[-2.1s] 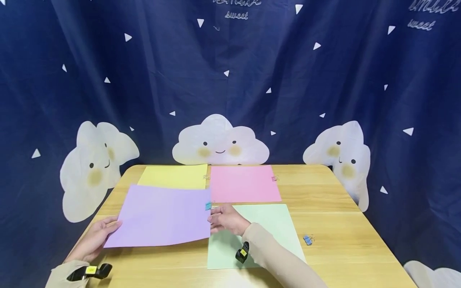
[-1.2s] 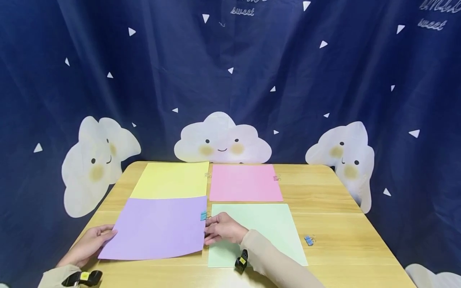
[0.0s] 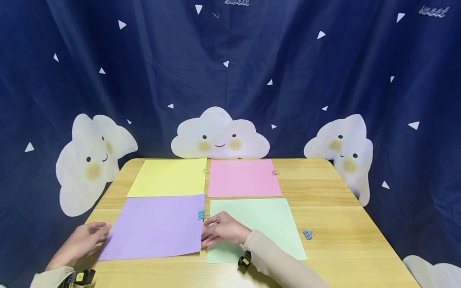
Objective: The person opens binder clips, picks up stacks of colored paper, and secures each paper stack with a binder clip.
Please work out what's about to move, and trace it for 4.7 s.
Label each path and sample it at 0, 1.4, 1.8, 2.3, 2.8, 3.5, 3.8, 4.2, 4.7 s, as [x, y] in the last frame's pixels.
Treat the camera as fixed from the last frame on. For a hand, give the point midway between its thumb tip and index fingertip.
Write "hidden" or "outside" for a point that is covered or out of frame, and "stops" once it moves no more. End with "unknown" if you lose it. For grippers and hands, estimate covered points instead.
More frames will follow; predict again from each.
blue binder clip: [308, 234] [308, 234] [308, 234] [308, 233] [310, 232] [314, 229] [314, 228] [313, 227] [312, 223]
left hand: [105, 226] [184, 199] [208, 204] [215, 209] [216, 211] [219, 206] [220, 207] [225, 202] [224, 210]
right hand: [200, 230] [302, 214] [305, 225] [307, 232] [312, 232] [317, 229] [314, 227] stops

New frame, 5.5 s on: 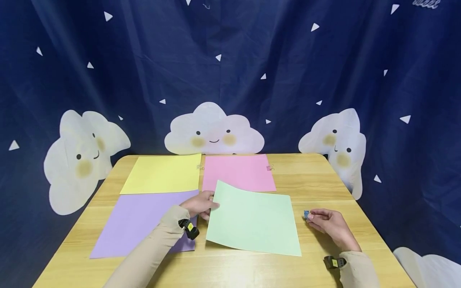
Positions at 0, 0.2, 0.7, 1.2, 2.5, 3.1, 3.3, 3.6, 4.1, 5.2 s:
green paper stack: [253, 219] [253, 220] [253, 218] [249, 209] [228, 182] [222, 180] [220, 180] [218, 179] stops
blue binder clip: [307, 214] [306, 214] [307, 214] [306, 206] [290, 174] [281, 167] stops
left hand: [219, 203] [219, 205] [216, 206] [210, 200] [186, 180] [178, 177] [177, 178] [175, 177] stops
right hand: [309, 217] [309, 217] [308, 215] [307, 207] [293, 175] [282, 169] stops

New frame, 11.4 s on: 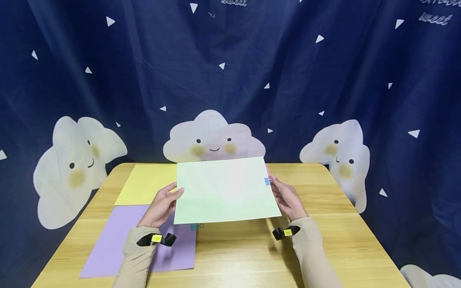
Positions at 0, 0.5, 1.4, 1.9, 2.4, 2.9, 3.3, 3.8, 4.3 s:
right hand: [268, 179] [268, 180] [268, 179] [268, 180] [268, 179] [268, 179] [266, 180] [263, 184] [259, 187]

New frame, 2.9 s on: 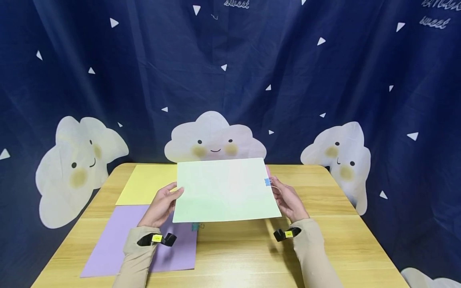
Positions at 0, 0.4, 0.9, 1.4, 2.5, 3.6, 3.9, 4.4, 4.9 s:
green paper stack: [224, 190] [223, 189] [222, 188] [221, 187] [222, 187] [231, 181] [231, 183] [236, 188] [243, 200]
blue binder clip: [267, 182] [266, 181] [265, 179] [263, 177] [265, 176] [272, 174] [272, 174] [277, 177] [284, 188]
left hand: [179, 186] [178, 186] [177, 185] [175, 185] [177, 185] [190, 194] [191, 198] [193, 204] [197, 220]
right hand: [269, 180] [268, 181] [264, 185] [261, 188] [260, 187] [267, 183] [267, 184] [273, 187] [281, 198]

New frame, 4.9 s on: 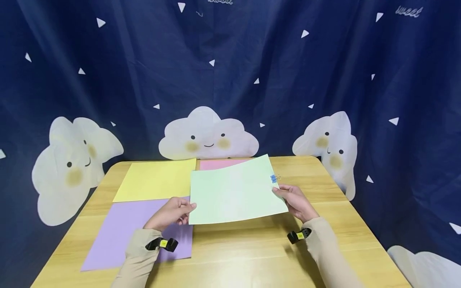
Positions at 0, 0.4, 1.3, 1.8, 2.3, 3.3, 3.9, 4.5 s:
green paper stack: [235, 192] [238, 203] [240, 216] [239, 220] [240, 223] [239, 225] [239, 225] hidden
blue binder clip: [274, 178] [276, 189] [278, 203] [277, 208] [278, 211] [277, 214] [278, 215] hidden
left hand: [191, 212] [194, 221] [196, 234] [194, 236] [194, 238] stops
right hand: [272, 188] [274, 200] [278, 218] [277, 222] [280, 224] [281, 229] [282, 231] unknown

